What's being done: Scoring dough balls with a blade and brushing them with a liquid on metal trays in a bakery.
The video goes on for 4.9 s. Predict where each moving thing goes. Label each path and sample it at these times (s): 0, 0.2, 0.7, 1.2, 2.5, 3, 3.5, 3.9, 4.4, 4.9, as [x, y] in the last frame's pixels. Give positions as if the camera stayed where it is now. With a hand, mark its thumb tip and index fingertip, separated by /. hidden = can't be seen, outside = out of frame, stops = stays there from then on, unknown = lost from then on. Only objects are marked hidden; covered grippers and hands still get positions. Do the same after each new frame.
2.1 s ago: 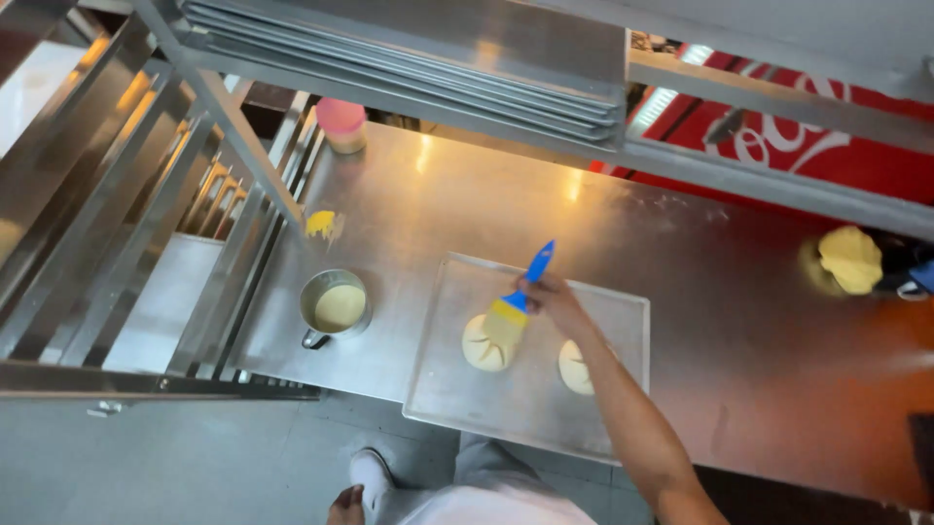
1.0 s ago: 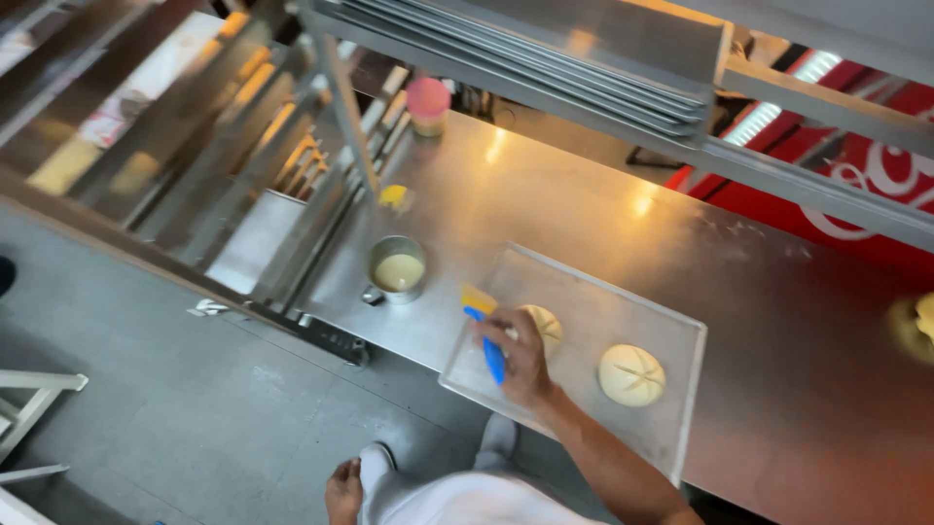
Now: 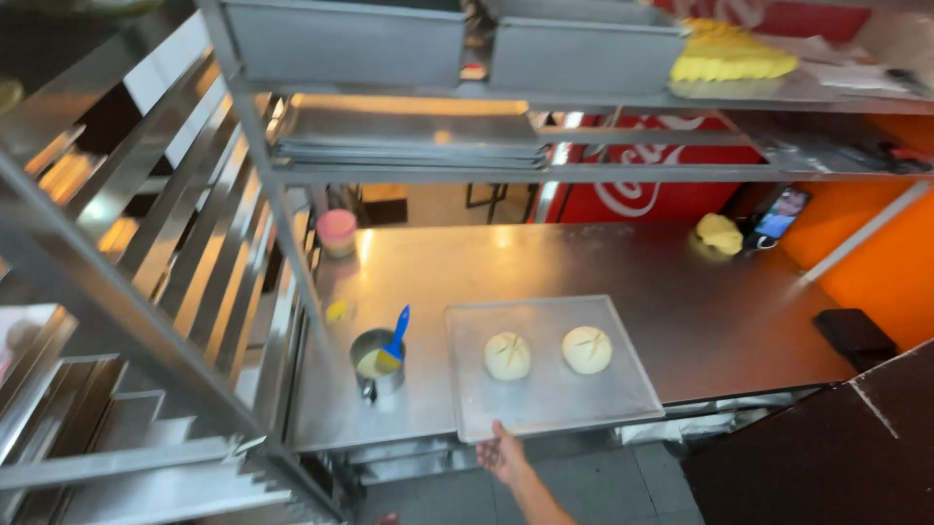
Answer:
metal baking tray with two dough balls: [547, 363] [548, 378] [630, 418] [728, 210] hidden hidden hidden hidden hidden hidden
metal baking tray with two dough balls: hidden hidden hidden hidden hidden [266, 298] [594, 421] [561, 384] [536, 374] [548, 365]
left hand: [419, 494]/[421, 500] [463, 463]/[459, 460] [569, 524]/[545, 494] outside/[783, 300] unknown
right hand: [496, 419]/[481, 439] [549, 453]/[545, 466] [773, 467]/[728, 432] outside unknown

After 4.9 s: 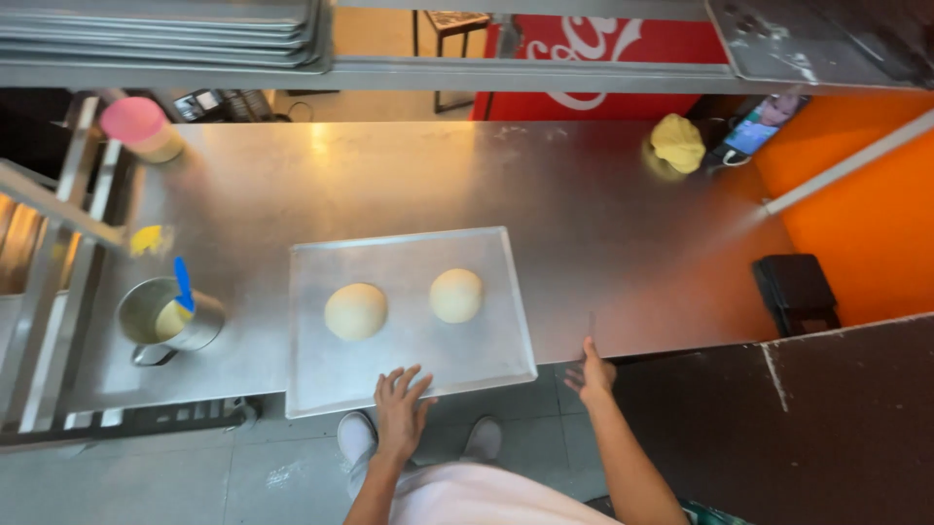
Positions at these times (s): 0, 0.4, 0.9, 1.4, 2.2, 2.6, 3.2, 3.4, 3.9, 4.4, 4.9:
metal baking tray with two dough balls: [406, 318] [401, 317] [401, 317] [401, 317] [401, 317] [401, 317] [401, 317] [401, 317] [409, 315] [432, 310] [419, 304]
thin metal scoring blade: [591, 327] [461, 352] [333, 304] [327, 290] [368, 345] [349, 324] [329, 304] [325, 303] [411, 365] [423, 335] [388, 318]
left hand: [433, 397]/[431, 378] [314, 361]/[302, 342] [321, 333]/[307, 301] [320, 325]/[313, 298] [315, 326]/[307, 298] [302, 340]/[287, 311] [319, 331]/[305, 305] [319, 330]/[305, 305] [274, 404]/[274, 404] [417, 440]/[420, 446] [376, 349]/[366, 304]
right hand: [587, 338]/[580, 356] [460, 375]/[455, 374] [333, 326]/[338, 313] [330, 311]/[333, 299] [374, 365]/[371, 354] [357, 347]/[358, 332] [337, 322]/[338, 321] [335, 323]/[336, 320] [429, 387]/[427, 375] [420, 363]/[428, 358] [395, 350]/[395, 328]

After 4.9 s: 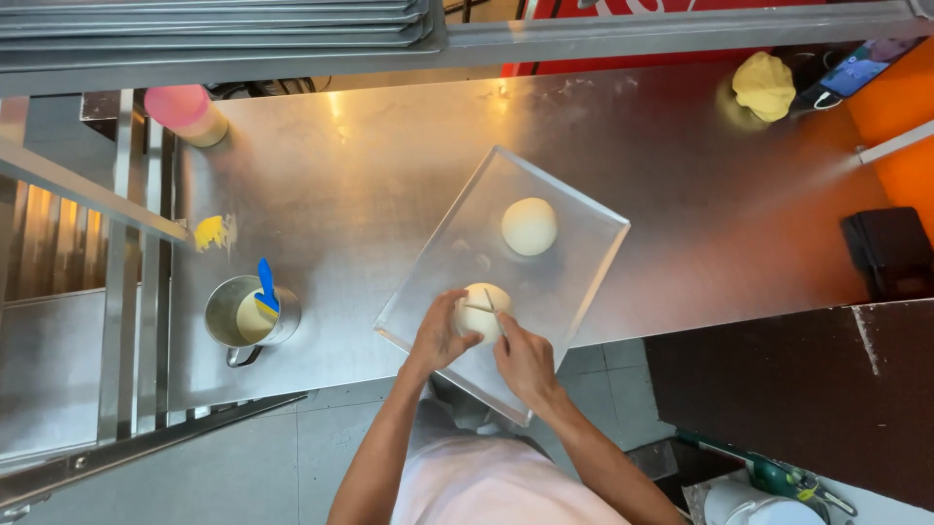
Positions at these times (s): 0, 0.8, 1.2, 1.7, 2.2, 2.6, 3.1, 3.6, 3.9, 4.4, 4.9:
thin metal scoring blade: [492, 306] [479, 279] [541, 370] [579, 332] [542, 313] [532, 281] [577, 379] [565, 349] [556, 348] [552, 352] [614, 316]
left hand: [481, 337]/[465, 291] [476, 330]/[464, 290] [470, 329]/[453, 284] [431, 386]/[421, 366] [522, 344]/[505, 296] [523, 331]/[513, 291] [520, 329]/[513, 292] [540, 357]/[520, 289] [535, 352]/[519, 291] [534, 351]/[519, 291] [507, 355]/[484, 297]
right hand: [503, 339]/[500, 315] [487, 311]/[485, 292] [556, 402]/[547, 374] [578, 366]/[580, 364] [546, 342]/[547, 322] [535, 306]/[534, 292] [590, 420]/[589, 395] [570, 376]/[573, 362] [562, 374]/[562, 360] [554, 366]/[552, 353] [620, 340]/[619, 334]

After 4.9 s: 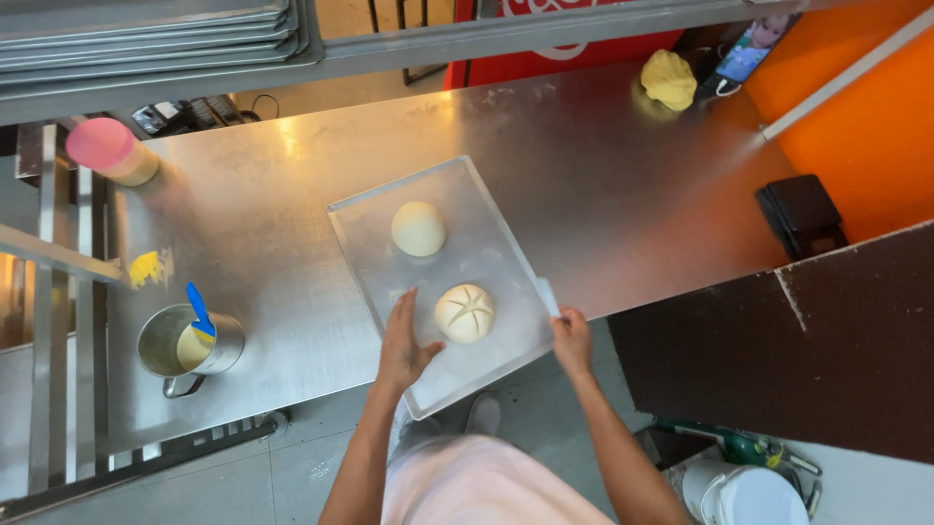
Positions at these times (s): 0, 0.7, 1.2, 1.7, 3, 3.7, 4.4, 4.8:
thin metal scoring blade: [547, 298] [515, 313] [428, 292] hidden [506, 269] [489, 243] [478, 241] [602, 261]
left hand: [443, 345]/[413, 290] [347, 398]/[345, 399] [323, 377]/[313, 384] [323, 366]/[311, 373] [340, 369]/[321, 370] [487, 280]/[461, 250] [483, 270]/[464, 246] [510, 334]/[505, 312]
right hand: [555, 319]/[554, 314] [524, 334]/[525, 336] [442, 312]/[441, 308] [402, 272]/[393, 274] [530, 280]/[524, 273] [504, 261]/[499, 247] [492, 255]/[485, 246] [616, 276]/[605, 259]

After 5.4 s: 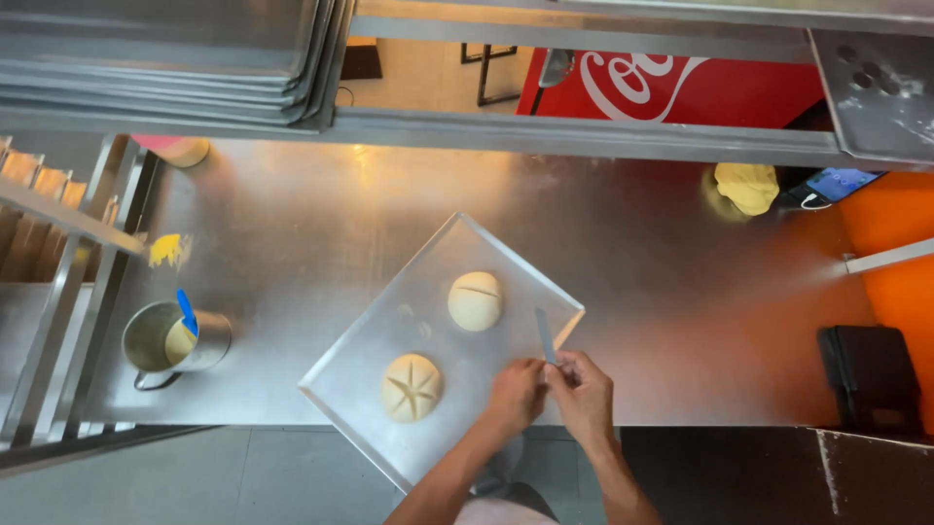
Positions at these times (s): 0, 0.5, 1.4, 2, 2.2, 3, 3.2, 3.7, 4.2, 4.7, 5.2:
metal baking tray with two dough balls: [442, 357] [430, 345] [430, 345] [457, 373] [459, 394] [444, 397] stops
thin metal scoring blade: [546, 335] [478, 274] [486, 313] [620, 448] [568, 452] [428, 329] [420, 305] [442, 339] [467, 378] [432, 364] [443, 378]
left hand: [543, 383]/[546, 370] [469, 318]/[462, 270] [469, 309]/[465, 271] [345, 417]/[342, 385] [379, 468]/[363, 440] [416, 367]/[389, 320] [422, 354]/[401, 310] [417, 348]/[403, 310] [416, 374]/[403, 318] [417, 369]/[400, 314] [422, 362]/[407, 307]
right hand: [550, 367]/[552, 360] [483, 302]/[484, 287] [489, 332]/[487, 324] [612, 486]/[613, 485] [564, 494]/[567, 498] [436, 355]/[435, 350] [429, 334]/[429, 327] [447, 404]/[446, 384] [474, 413]/[479, 397] [440, 389]/[440, 378] [453, 404]/[454, 398]

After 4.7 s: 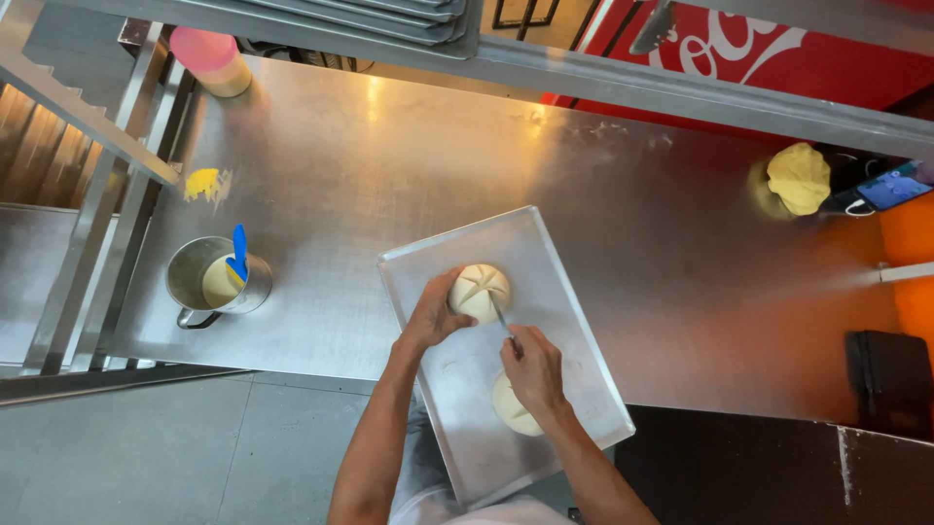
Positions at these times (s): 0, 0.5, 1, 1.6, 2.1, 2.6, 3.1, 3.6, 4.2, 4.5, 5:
metal baking tray with two dough balls: [502, 351] [502, 351] [502, 343] [472, 359] [461, 334] stops
thin metal scoring blade: [501, 318] [508, 334] [620, 395] [651, 443] [576, 386] [582, 372] [578, 376] [583, 372] [576, 368] [650, 428] [657, 448]
left hand: [480, 322]/[466, 266] [484, 317]/[471, 260] [426, 419]/[394, 387] [380, 465]/[375, 454] [455, 387]/[432, 338] [452, 388]/[437, 358] [533, 389]/[517, 323] [536, 381]/[518, 317] [536, 379]/[518, 315] [534, 400]/[521, 329] [448, 481]/[426, 459]
right hand: [508, 344]/[507, 333] [517, 360]/[517, 354] [624, 424]/[621, 416] [649, 473]/[646, 476] [578, 417]/[579, 412] [591, 401]/[590, 398] [594, 389]/[591, 386] [599, 384]/[594, 385] [594, 379]/[588, 380] [670, 455]/[665, 447] [648, 478]/[651, 472]

